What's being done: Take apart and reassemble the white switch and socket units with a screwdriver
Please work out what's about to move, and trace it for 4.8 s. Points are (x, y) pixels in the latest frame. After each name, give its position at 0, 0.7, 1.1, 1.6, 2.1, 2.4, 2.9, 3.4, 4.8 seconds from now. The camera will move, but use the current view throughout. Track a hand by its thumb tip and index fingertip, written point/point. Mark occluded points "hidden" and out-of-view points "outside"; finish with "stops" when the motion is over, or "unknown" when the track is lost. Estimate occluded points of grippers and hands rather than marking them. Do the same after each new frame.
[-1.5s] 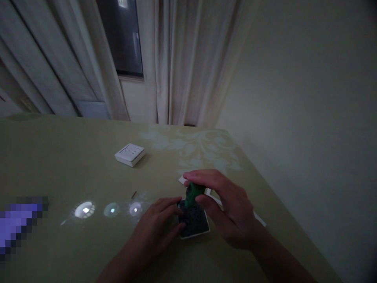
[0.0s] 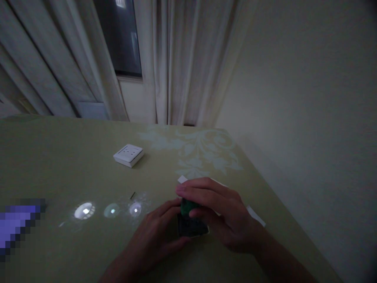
green-handled screwdriver: (188, 207) (188, 217) (190, 209) (188, 203) (192, 202) (191, 205) (191, 203) (192, 208) (191, 207)
right hand: (194, 213)/(177, 192) (190, 239)/(180, 202) (200, 221)/(175, 195) (199, 207)/(175, 190) (194, 211)/(187, 186) (196, 212)/(182, 189) (198, 214)/(184, 190) (200, 217)/(183, 191) (199, 217)/(179, 191)

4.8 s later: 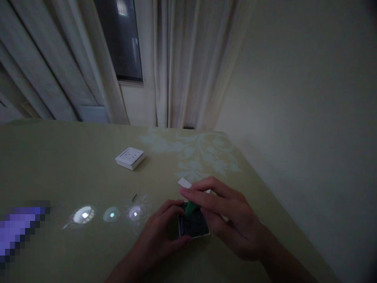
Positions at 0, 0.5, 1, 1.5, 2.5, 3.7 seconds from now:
green-handled screwdriver: (191, 208) (193, 209) (191, 216) (188, 210) (184, 219) hidden
right hand: (199, 216)/(180, 193) (197, 217)/(181, 187) (194, 222)/(182, 191) (193, 212)/(183, 195) (192, 222)/(173, 202) (186, 210)/(196, 191)

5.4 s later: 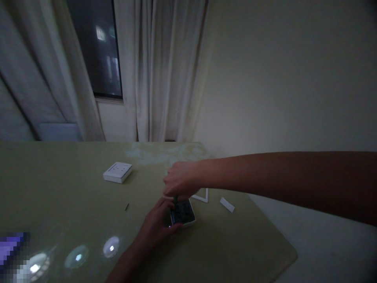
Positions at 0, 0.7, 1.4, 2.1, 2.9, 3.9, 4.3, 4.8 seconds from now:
green-handled screwdriver: (176, 201) (207, 189) (192, 190) (189, 190) (192, 189) (187, 199) stops
white switch base with black interior: (182, 212) (182, 216) (182, 210) (174, 219) stops
small metal screw: (127, 207) (127, 207) (127, 207) (127, 207) hidden (155, 199) stops
left hand: (177, 223)/(176, 210) (180, 231)/(178, 203) (180, 226)/(173, 196) (168, 236)/(166, 206) (136, 207)/(140, 204) (153, 197)/(147, 200) stops
right hand: (178, 196)/(176, 195) (210, 196)/(212, 192) (187, 200)/(187, 194) (190, 191)/(186, 196) (194, 192)/(190, 188) (194, 199)/(193, 198) stops

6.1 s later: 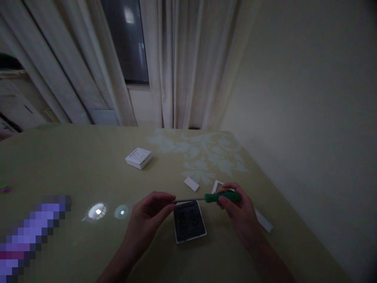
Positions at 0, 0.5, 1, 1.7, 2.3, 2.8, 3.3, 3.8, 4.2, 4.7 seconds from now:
green-handled screwdriver: (210, 198) (226, 190) (238, 185) (241, 183) (240, 182) (240, 183) (230, 210) (229, 211) stops
white switch base with black interior: (189, 221) (189, 221) (189, 221) (189, 221) (189, 221) (189, 226) (185, 229) stops
small metal screw: (174, 202) hidden hidden hidden hidden hidden (194, 222) stops
left hand: (175, 204)/(174, 199) (180, 203)/(184, 200) (197, 206)/(201, 209) (191, 215)/(197, 220) (191, 217)/(193, 223) (194, 228)/(196, 231) (182, 246)/(189, 209) (183, 244)/(191, 208) stops
right hand: (219, 195)/(223, 188) (238, 187)/(240, 184) (253, 184)/(254, 182) (257, 183)/(258, 181) (257, 182)/(257, 181) (255, 182)/(256, 180) (236, 200)/(244, 188) (235, 201)/(243, 188) (235, 203)/(244, 190) (234, 205)/(243, 191)

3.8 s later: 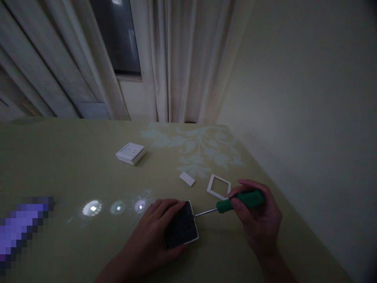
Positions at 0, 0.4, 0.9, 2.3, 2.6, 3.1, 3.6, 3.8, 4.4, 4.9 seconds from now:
green-handled screwdriver: (225, 206) (225, 207) (224, 207) (195, 199) (197, 205) (198, 209) (202, 208) stops
white switch base with black interior: (181, 226) (182, 226) (182, 226) (186, 217) stops
left hand: (178, 240)/(186, 204) (180, 241)/(186, 204) (180, 241)/(186, 204) (186, 231)/(189, 200) stops
right hand: (231, 196)/(240, 183) (231, 198)/(241, 184) (230, 200)/(240, 185) (189, 199)/(181, 179) (192, 204)/(185, 184) (202, 203)/(192, 185) (202, 202)/(201, 185) (209, 203)/(197, 185) (205, 204)/(201, 183) (208, 203)/(197, 182)

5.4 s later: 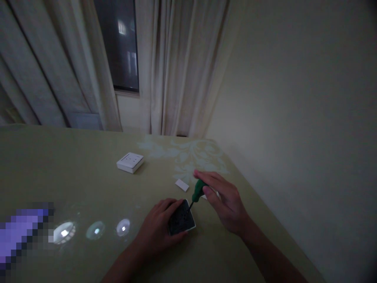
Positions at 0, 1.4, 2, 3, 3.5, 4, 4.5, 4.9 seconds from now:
right hand: (200, 188)/(194, 172) (198, 187)/(193, 172) (198, 187)/(192, 173) (199, 184)/(195, 171) (196, 191)/(190, 173) (199, 187)/(196, 174) (200, 190)/(198, 179) (197, 191)/(199, 178)

